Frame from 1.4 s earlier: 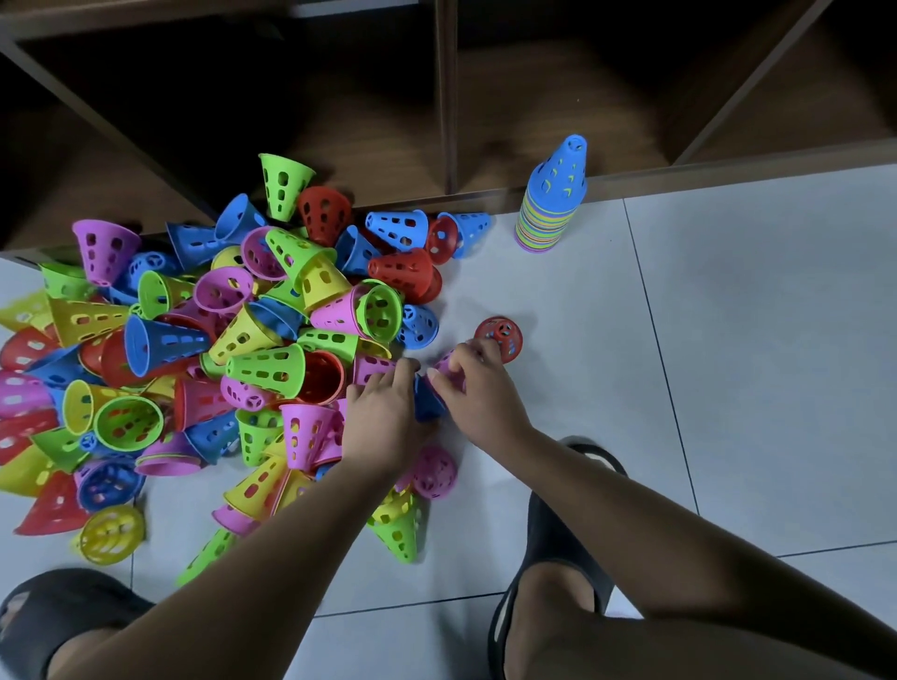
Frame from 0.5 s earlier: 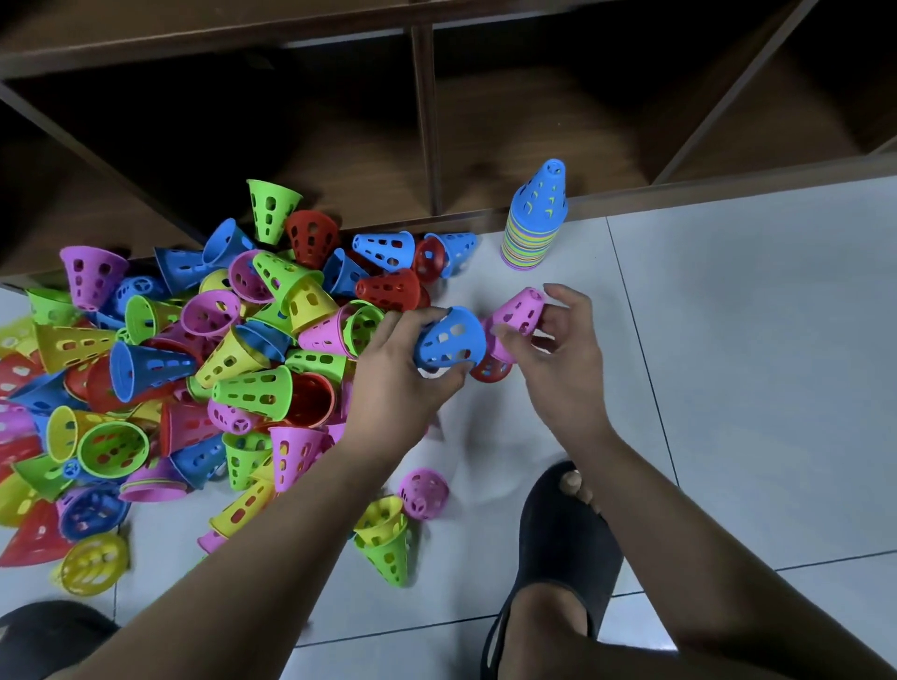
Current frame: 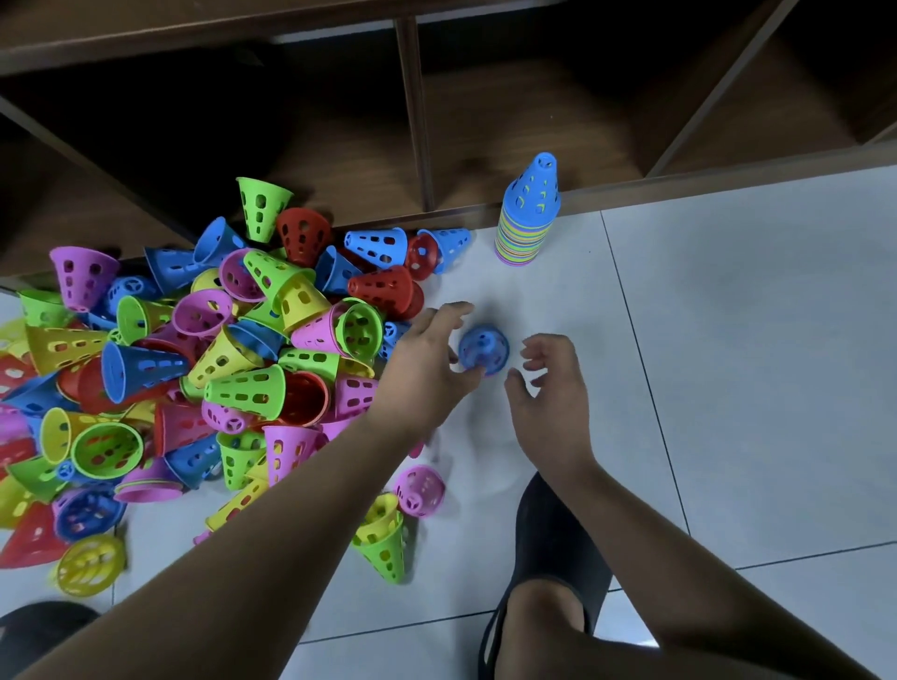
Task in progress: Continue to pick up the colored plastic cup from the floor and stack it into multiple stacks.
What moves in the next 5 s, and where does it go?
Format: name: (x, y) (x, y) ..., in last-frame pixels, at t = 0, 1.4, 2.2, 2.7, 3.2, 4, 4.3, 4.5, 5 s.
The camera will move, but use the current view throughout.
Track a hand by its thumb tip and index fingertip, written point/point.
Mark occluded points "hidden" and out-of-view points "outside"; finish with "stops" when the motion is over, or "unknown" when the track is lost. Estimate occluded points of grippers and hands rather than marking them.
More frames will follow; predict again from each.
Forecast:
pink plastic cup: (419, 491) (452, 445) (491, 357) hidden hidden hidden hidden hidden hidden
pink plastic cup: hidden (410, 406) (464, 327) (481, 353) (481, 353) (481, 353) (481, 353) (481, 353) hidden
green cup with yellow cup inside: (381, 541) (381, 541) (381, 541) (381, 541) (382, 545) (371, 527) (378, 469) (417, 392) (484, 348)
pink plastic cup: (289, 450) (289, 450) (289, 450) (289, 450) (289, 450) (288, 447) (305, 448) (341, 421) (435, 368)
left hand: (477, 371)/(469, 311) (420, 425)/(396, 394) (485, 354)/(443, 319) (446, 382)/(440, 341) (308, 489)/(282, 453) (298, 457)/(259, 441) (309, 473)/(276, 447) (342, 453)/(309, 415) (430, 396)/(419, 356)
right hand: (513, 378)/(526, 352) (446, 442)/(451, 423) (494, 347)/(497, 315) (523, 375)/(519, 340) (388, 543)/(391, 511) (388, 510)/(401, 511) (415, 446)/(418, 453) (461, 385)/(460, 394) (511, 363)/(505, 373)

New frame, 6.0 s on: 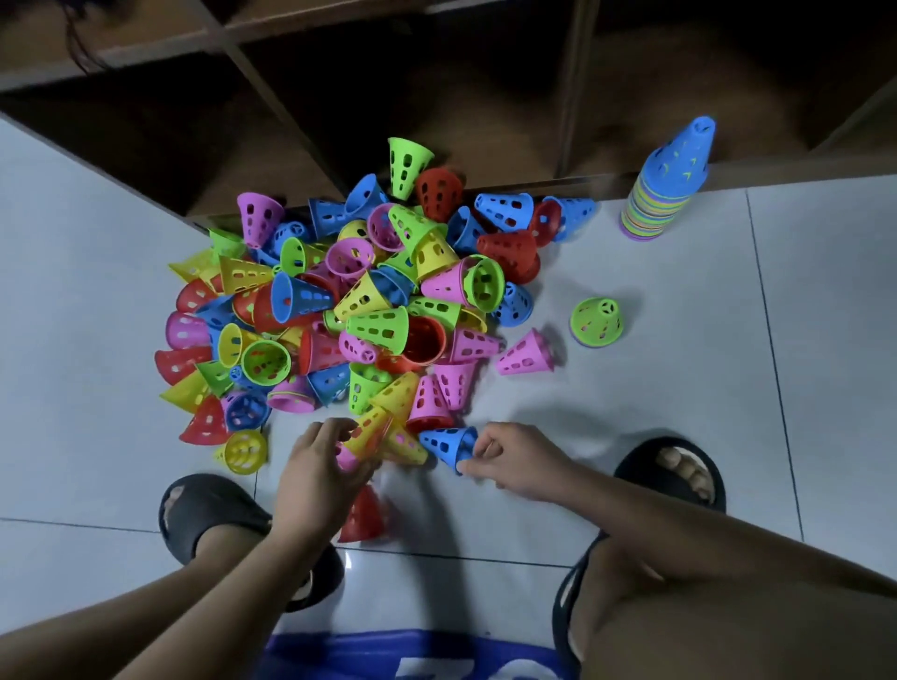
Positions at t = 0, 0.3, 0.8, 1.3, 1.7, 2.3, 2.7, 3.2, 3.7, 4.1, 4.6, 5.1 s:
pink plastic cup: (526, 355) (526, 355) (526, 355) (526, 355) (526, 355) (526, 355) (518, 355) (512, 363) (511, 358) (538, 328) (596, 305) (598, 323)
blue plastic cup: (450, 446) (439, 448) (450, 440) (507, 358) (607, 290) hidden hidden hidden hidden hidden hidden hidden
green plastic cup: (323, 481) (325, 481) (323, 475) (354, 416) (519, 316) (598, 318) (598, 318) (598, 318) (598, 318) (598, 318) (598, 318) hidden
yellow cup with pink cup inside: (366, 435) (366, 435) (366, 435) hidden hidden hidden hidden (363, 429) (354, 435) (342, 418) (446, 320) (586, 249)
left hand: (377, 462)/(357, 432) (358, 494)/(326, 460) (341, 477)/(314, 461) (372, 410)/(338, 389) (524, 307)/(499, 281) (572, 317)/(560, 280) (424, 416)/(416, 388) (384, 451)/(358, 410) (359, 460)/(344, 418) (351, 442)/(338, 403) (479, 344)/(451, 299) (624, 275)/(599, 214)
right hand: (461, 468)/(483, 461) (444, 453)/(467, 460) (465, 439)/(478, 451) (537, 365)/(537, 383) (627, 314)/(615, 329) (583, 377)/(582, 383) (524, 376)/(537, 365) (529, 368)/(535, 376) (535, 361)/(541, 374) (570, 338)/(568, 352) (624, 320)/(616, 333) (617, 354)/(612, 361)

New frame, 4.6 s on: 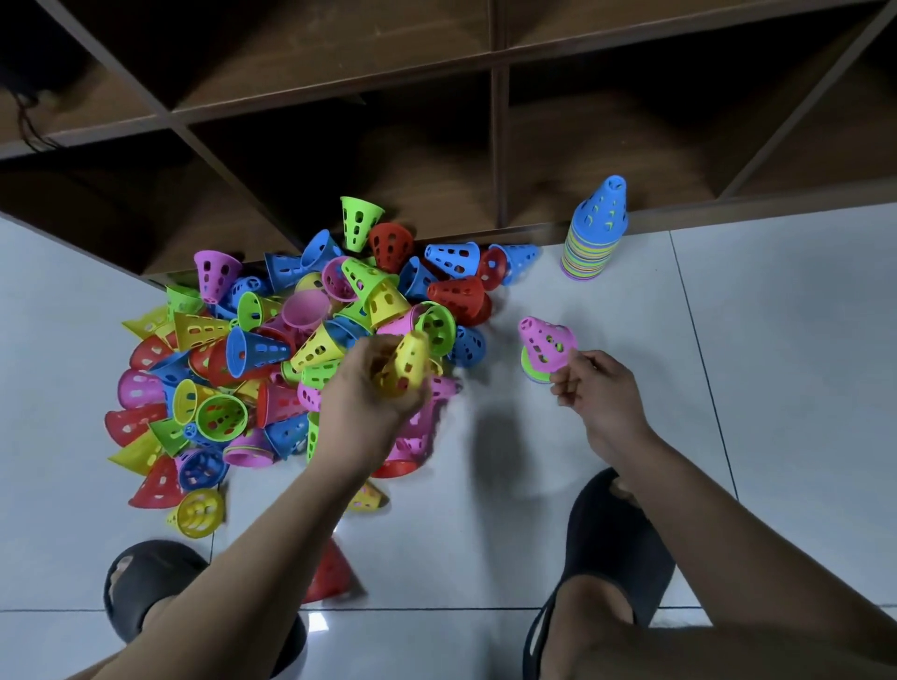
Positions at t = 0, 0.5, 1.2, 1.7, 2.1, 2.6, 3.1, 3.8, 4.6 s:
yellow cup with pink cup inside: (405, 363) (534, 291) (552, 355) (552, 355) (552, 355) (552, 355) (552, 355) (552, 355) hidden
red plastic cup: (328, 573) (328, 573) (328, 573) (328, 573) (324, 559) (344, 581) (393, 513) (472, 350) (543, 326)
pink cup with red cup inside: (402, 451) (402, 451) (402, 451) (402, 451) (392, 447) (405, 452) (451, 396) (533, 350) (568, 350)
left hand: (430, 388)/(401, 346) (559, 318)/(533, 264) (555, 354)/(534, 302) (350, 520)/(332, 492) (351, 563)/(309, 535) (346, 565)/(316, 536) (402, 496)/(372, 473) (472, 336)/(442, 314) (546, 318)/(526, 299)
right hand: (571, 356)/(564, 369) (567, 389)/(563, 395) (564, 413)/(556, 414) (445, 461)/(453, 459) (401, 464)/(404, 441) (413, 437)/(429, 438) (472, 388)/(485, 412) (530, 384)/(528, 383) (545, 379)/(537, 383)

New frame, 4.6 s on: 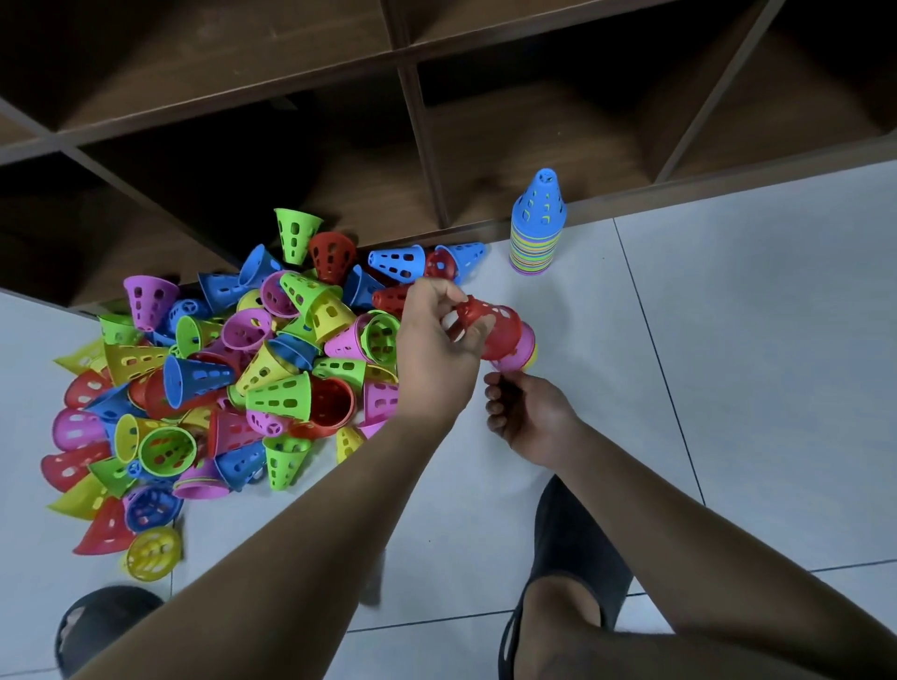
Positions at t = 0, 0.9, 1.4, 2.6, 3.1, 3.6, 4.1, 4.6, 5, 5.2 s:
red plastic cup: (489, 327) (513, 348) (513, 348) hidden hidden hidden hidden hidden hidden hidden
yellow plastic cup: (318, 511) (318, 511) (349, 533) (467, 335) (513, 348) (513, 348) (513, 348) (513, 348) hidden hidden
pink plastic cup: (383, 436) (383, 436) (388, 442) (512, 342) hidden hidden hidden hidden hidden hidden
pink plastic cup: hidden hidden hidden (464, 406) (464, 406) (399, 495) (384, 509) (421, 470) (497, 351) (511, 335)
yellow plastic cup: (349, 443) (349, 443) (349, 443) (349, 443) (349, 443) (357, 457) (356, 447) (379, 443) (428, 374) (457, 335)
left hand: (486, 320)/(462, 302) (368, 537)/(349, 512) (353, 548)/(332, 514) (487, 337)/(455, 319) (517, 356)/(496, 320) (379, 461)/(365, 443) (379, 439)/(340, 437) (391, 451)/(374, 442) (450, 385)/(418, 364) (479, 346)/(442, 322)
right hand: (498, 379)/(489, 384) (415, 444)/(421, 429) (383, 435)/(383, 422) (538, 355)/(531, 367) (525, 399)/(522, 406) (424, 496)/(412, 464) (393, 502)/(394, 489) (444, 437)/(448, 446) (537, 353)/(533, 374) (543, 342)/(538, 364)

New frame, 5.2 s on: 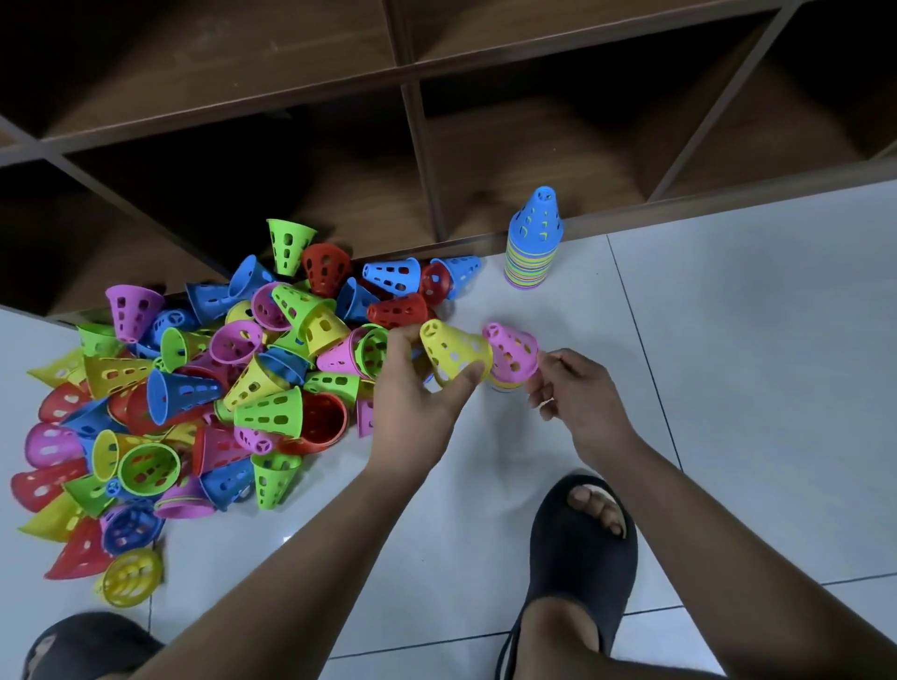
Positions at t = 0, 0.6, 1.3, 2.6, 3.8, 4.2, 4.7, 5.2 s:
yellow plastic cup: (455, 352) (511, 357) (511, 357) (511, 357) (511, 357) hidden hidden hidden
pink plastic cup: (380, 414) (380, 414) (379, 418) (376, 428) (485, 357) (536, 358) hidden hidden
green plastic cup: (371, 351) (371, 351) (380, 352) (355, 365) (421, 348) (512, 340) (516, 349) (516, 349)
left hand: (479, 365)/(442, 339) (499, 381)/(467, 343) (398, 384)/(381, 316) (398, 388)/(352, 332) (458, 382)/(417, 330) (522, 370)/(507, 323) (457, 352)/(454, 315) (405, 319)/(394, 286)
right hand: (541, 359)/(535, 380) (517, 412)/(511, 422) (399, 444)/(396, 404) (415, 430)/(417, 425) (520, 365)/(516, 389) (552, 366)/(545, 388) (503, 411)/(500, 418) (416, 393)/(419, 347)

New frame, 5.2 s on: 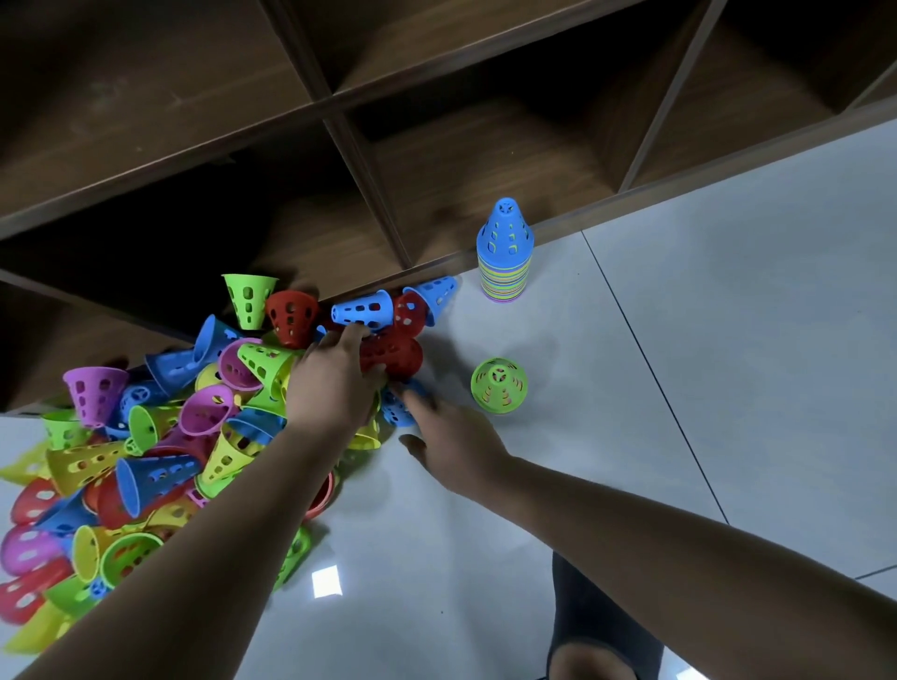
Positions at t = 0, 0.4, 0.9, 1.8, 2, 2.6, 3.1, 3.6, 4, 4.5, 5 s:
blue plastic cup: (401, 405) (405, 422) (464, 398) (503, 386) hidden hidden hidden hidden hidden hidden hidden
blue plastic cup: hidden hidden (432, 434) (432, 434) (431, 432) (430, 430) (428, 434) (415, 402) (417, 353) (476, 333) (505, 328)
red plastic cup: (388, 352) (384, 351) (405, 345) (488, 342) (496, 385) stops
blue plastic cup: (436, 296) (436, 296) (436, 296) (436, 296) (436, 296) (436, 296) (432, 294) (449, 295) (483, 321) (514, 356) (503, 378)
left hand: (380, 359)/(363, 326) (370, 359)/(362, 335) (392, 367)/(382, 327) (472, 353)/(473, 316) (488, 388)/(486, 342) (437, 445)/(422, 400) (433, 447)/(419, 413) (422, 414)/(400, 384) (414, 353)/(396, 346) (476, 318)/(447, 325) (510, 319)/(478, 313)
right hand: (404, 436)/(400, 386) (410, 427)/(413, 417) (477, 414)/(488, 386) (529, 390)/(534, 357) (530, 393)/(535, 354) (457, 312)/(464, 307) (430, 307)/(455, 306) (474, 304)/(488, 307) (524, 337)/(534, 352) (552, 379)/(546, 384) (544, 397)/(537, 389)

